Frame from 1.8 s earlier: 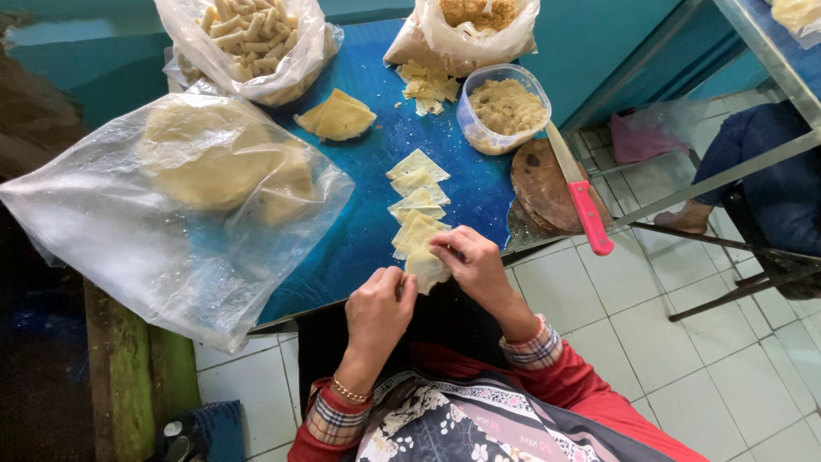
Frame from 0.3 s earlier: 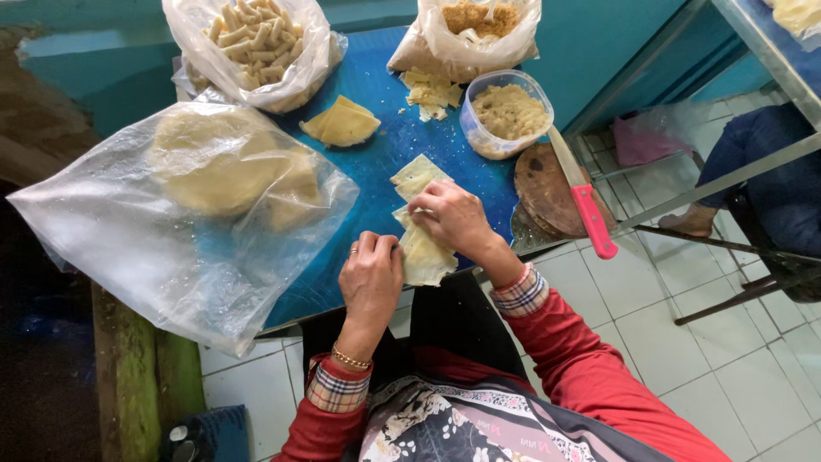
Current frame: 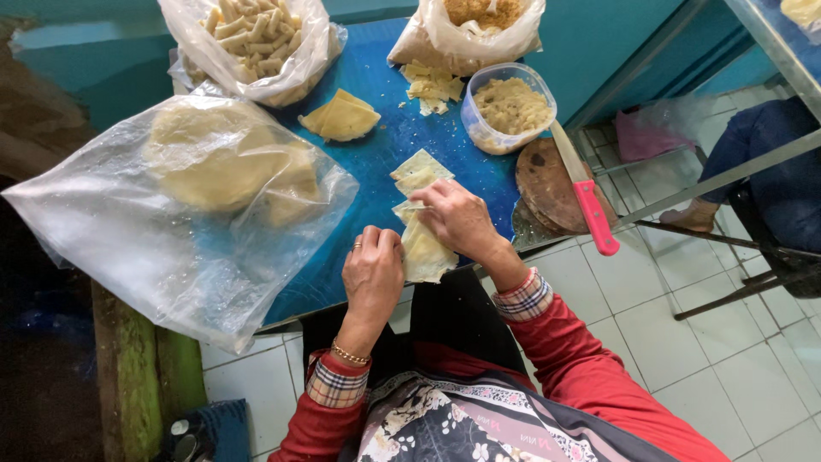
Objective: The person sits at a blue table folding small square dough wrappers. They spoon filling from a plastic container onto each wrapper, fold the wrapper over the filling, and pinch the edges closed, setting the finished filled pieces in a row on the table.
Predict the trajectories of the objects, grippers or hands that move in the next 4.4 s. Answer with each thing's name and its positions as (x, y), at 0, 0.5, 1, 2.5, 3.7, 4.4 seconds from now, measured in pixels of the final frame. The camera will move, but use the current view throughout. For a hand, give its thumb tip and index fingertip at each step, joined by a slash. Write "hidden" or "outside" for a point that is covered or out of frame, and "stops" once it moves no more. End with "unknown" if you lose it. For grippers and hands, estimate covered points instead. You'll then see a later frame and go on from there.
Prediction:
left hand: (400, 248)/(395, 247) (397, 240)/(394, 242) (396, 240)/(399, 227) (415, 248)/(414, 237) stops
right hand: (419, 214)/(419, 205) (429, 210)/(432, 207) (441, 195)/(428, 180) (502, 144)/(502, 137) (529, 108)/(531, 107) (568, 114)/(538, 93)

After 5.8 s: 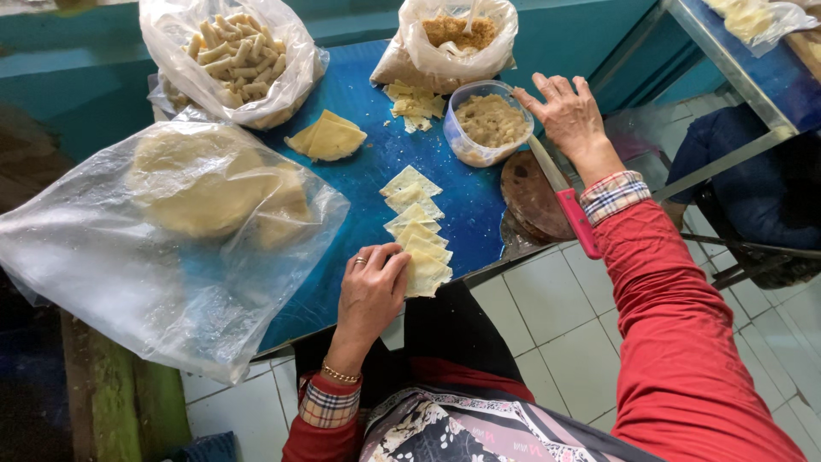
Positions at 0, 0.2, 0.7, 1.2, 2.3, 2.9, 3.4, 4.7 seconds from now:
right hand: (546, 104)/(518, 90) (550, 101)/(530, 89) (549, 116)/(523, 111) (504, 159)/(503, 148) (447, 267)/(408, 253) (448, 206)/(407, 198) (444, 167)/(409, 149) (446, 271)/(420, 219)

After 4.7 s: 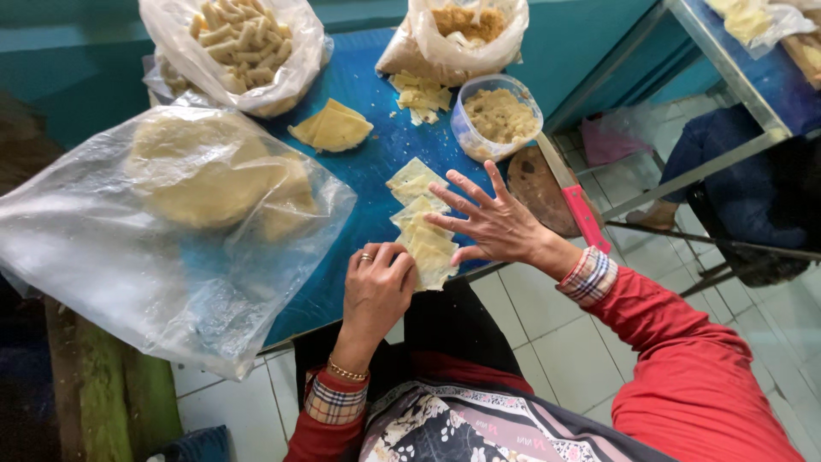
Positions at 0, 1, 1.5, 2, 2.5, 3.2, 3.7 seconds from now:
right hand: (448, 266)/(423, 213) (423, 219)/(407, 171) (422, 196)/(410, 153) (438, 191)/(445, 140) (502, 147)/(491, 126) (482, 200)/(485, 162) (500, 41)/(494, 38)

